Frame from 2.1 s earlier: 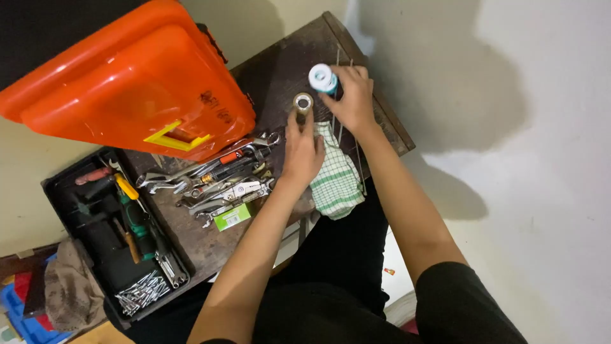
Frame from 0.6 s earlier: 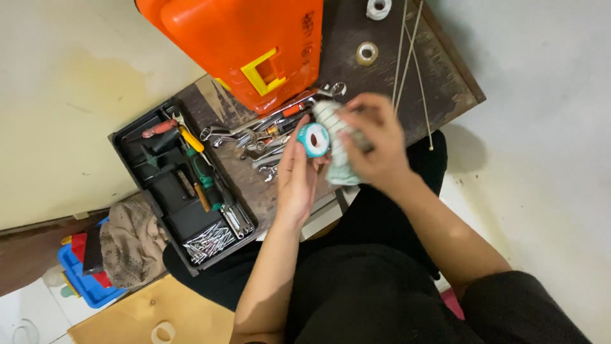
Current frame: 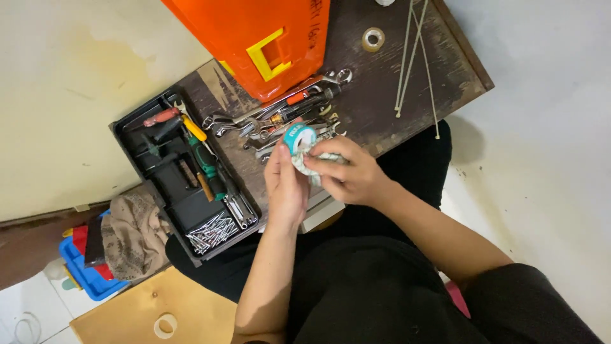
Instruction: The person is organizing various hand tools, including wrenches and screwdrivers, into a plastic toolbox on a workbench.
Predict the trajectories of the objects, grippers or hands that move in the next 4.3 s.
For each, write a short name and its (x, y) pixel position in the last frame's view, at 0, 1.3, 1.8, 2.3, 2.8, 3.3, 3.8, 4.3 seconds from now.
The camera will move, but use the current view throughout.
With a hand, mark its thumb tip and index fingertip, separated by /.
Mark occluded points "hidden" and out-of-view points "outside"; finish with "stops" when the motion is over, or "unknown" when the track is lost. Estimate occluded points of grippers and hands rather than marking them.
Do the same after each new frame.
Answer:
teal and white thread seal tape spool: (300, 139) (313, 165) (295, 154) (306, 148) (297, 151) (297, 154) (306, 154) (312, 156)
green and white checked cloth: (315, 162) (347, 160) (327, 160) (327, 167) (338, 159) (322, 175) (334, 170) (341, 158)
left hand: (285, 147)/(294, 124) (307, 173)/(301, 133) (291, 164)/(277, 147) (305, 162)/(292, 131) (309, 162)/(276, 133) (294, 164)/(282, 134) (307, 161)/(298, 131) (330, 165)/(306, 130)
right hand: (319, 167)/(304, 166) (349, 135)/(332, 127) (329, 151)/(323, 144) (338, 152)/(325, 131) (328, 148)/(325, 134) (314, 174)/(307, 164) (320, 156)/(317, 149) (340, 128)/(342, 120)

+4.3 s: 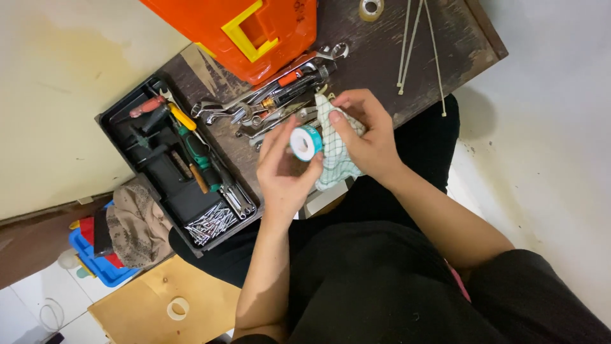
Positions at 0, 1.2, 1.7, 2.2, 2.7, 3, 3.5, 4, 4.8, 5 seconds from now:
teal and white thread seal tape spool: (306, 142) (276, 126) (287, 120) stops
small yellowish clear tape roll: (370, 9) (370, 9) (370, 9) (372, 6) (370, 5) (353, 32) (347, 68) (345, 80) (359, 97) (347, 97)
green and white checked cloth: (337, 143) (363, 109) (381, 101) (381, 101) (381, 101) (381, 101) (373, 102) (367, 110) (364, 145) (370, 141)
left hand: (324, 153)/(296, 117) (285, 140)/(264, 107) (296, 131)/(289, 106) (347, 93)/(345, 71) (365, 36)/(341, 1) (351, 48)/(336, 20) (357, 86)/(319, 52) (332, 84)/(340, 75) (373, 113)/(344, 85) (364, 110)/(322, 71)
right hand: (333, 112)/(335, 103) (353, 80)/(338, 66) (307, 119)/(297, 118) (380, 19)/(370, 8) (365, 26)/(368, 15) (368, 60)/outside (373, 57)/(363, 36) (365, 70)/(368, 42) (366, 108)/(355, 108) (384, 79)/(365, 91)

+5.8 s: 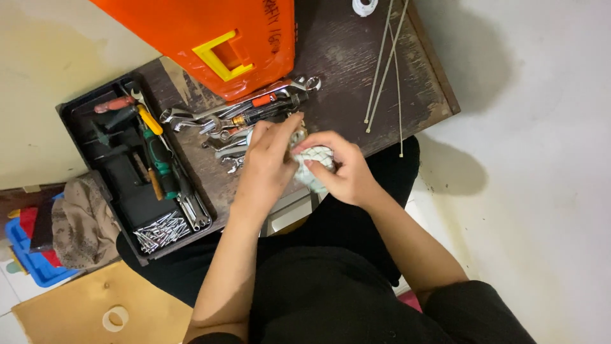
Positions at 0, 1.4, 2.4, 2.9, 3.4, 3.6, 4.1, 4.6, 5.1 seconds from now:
small yellowish clear tape roll: (298, 136) (256, 138) stops
white tape roll: (365, 5) (363, 1) (310, 75) (267, 137) (268, 164) (261, 155) (268, 152) (287, 147) (245, 144)
green and white checked cloth: (313, 166) (369, 103) (358, 128) (286, 153) (291, 168) (285, 165) (321, 140) (320, 152) (333, 145)
left hand: (292, 159)/(301, 116) (359, 56)/(358, 31) (306, 77)/(302, 53) (252, 124)/(268, 116) (260, 144)/(274, 147) (251, 139)/(270, 138) (292, 156)/(252, 113) (306, 158)/(275, 100) (266, 151)/(250, 122)
right hand: (305, 163)/(298, 143) (356, 20)/outside (389, 66)/(379, 57) (268, 171)/(274, 155) (273, 149)/(270, 144) (266, 173)/(262, 169) (317, 128)/(321, 114) (311, 126)/(310, 122) (306, 113)/(300, 102)

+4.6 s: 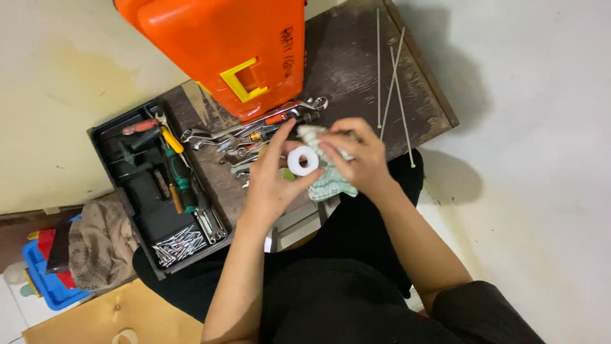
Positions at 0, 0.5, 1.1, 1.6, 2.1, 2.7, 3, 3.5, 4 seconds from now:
white tape roll: (303, 161) (269, 160) (239, 174) hidden hidden (228, 180) stops
green and white checked cloth: (330, 167) (342, 161) (354, 154) stops
large double ring wrench: (254, 122) (254, 122) (238, 127) (258, 121) (261, 116) (374, 114) (420, 59) (421, 55) (405, 46)
bunch of white cable ties: (391, 81) (391, 81) (391, 81) (391, 81) (391, 81) (391, 81) (391, 81) (383, 81) (353, 62)
left hand: (319, 171)/(292, 120) (283, 166)/(268, 140) (237, 185)/(229, 159) (243, 146)/(243, 130) (247, 137)/(241, 144) (378, 112)/(379, 112) (399, 73)/(397, 69) (386, 85)/(384, 66) (354, 68)/(347, 48)
right hand: (323, 143)/(322, 139) (317, 131)/(312, 122) (280, 128)/(266, 120) (295, 109)/(296, 104) (319, 109)/(317, 101) (412, 151)/(416, 138) (430, 108)/(433, 94) (428, 96)/(431, 84) (411, 80)/(412, 70)

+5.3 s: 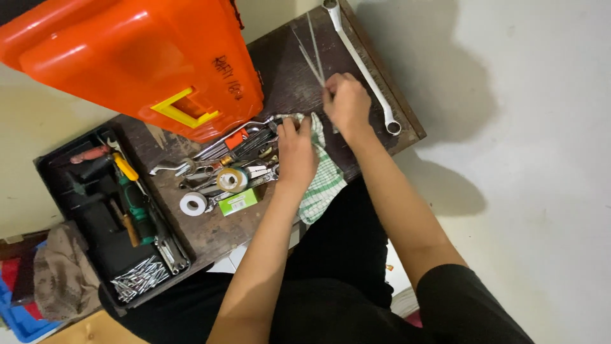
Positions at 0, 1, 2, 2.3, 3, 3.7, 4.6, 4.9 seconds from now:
bunch of white cable ties: (319, 69) (327, 41) stops
black-handled tool with brass tip: hidden (243, 145) (364, 67) (352, 71) (357, 75) stops
small combination wrench: hidden hidden (240, 150) (240, 150) (238, 152) (236, 154) (299, 125) (356, 91)
left hand: (306, 145)/(308, 121) (221, 170)/(208, 158) (349, 107)/(343, 83) (347, 105)/(342, 81) (278, 144)/(275, 122) (226, 177)/(213, 162) (301, 128)/(302, 130) (342, 108)/(341, 91)
right hand: (326, 93)/(327, 89) (243, 153)/(237, 140) (366, 79)/(372, 68) (357, 87)/(362, 76) (283, 130)/(274, 119) (255, 155)/(256, 152) (318, 153)/(306, 138) (361, 117)/(362, 102)

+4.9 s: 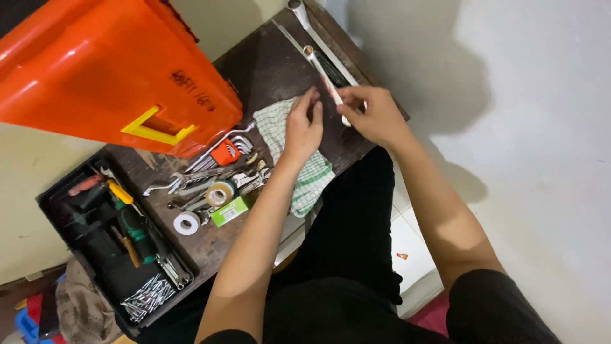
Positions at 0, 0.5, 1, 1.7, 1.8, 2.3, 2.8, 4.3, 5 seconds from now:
medium offset ring wrench: (202, 158) (202, 158) (202, 158) (202, 158) (202, 158) (202, 158) (214, 148) (324, 88) (309, 67)
left hand: (319, 104)/(315, 88) (326, 109)/(324, 86) (337, 104)/(330, 82) (338, 111)/(331, 87) (340, 114)/(333, 89) (329, 121)/(321, 100) (215, 182)/(198, 168) (318, 87)/(304, 59) (324, 99)/(317, 80)
right hand: (337, 110)/(336, 95) (332, 102)/(333, 95) (346, 91)/(340, 69) (346, 96)/(342, 71) (345, 94)/(340, 71) (338, 100)/(329, 77) (242, 145)/(235, 133) (346, 124)/(345, 104) (329, 101)/(327, 85)

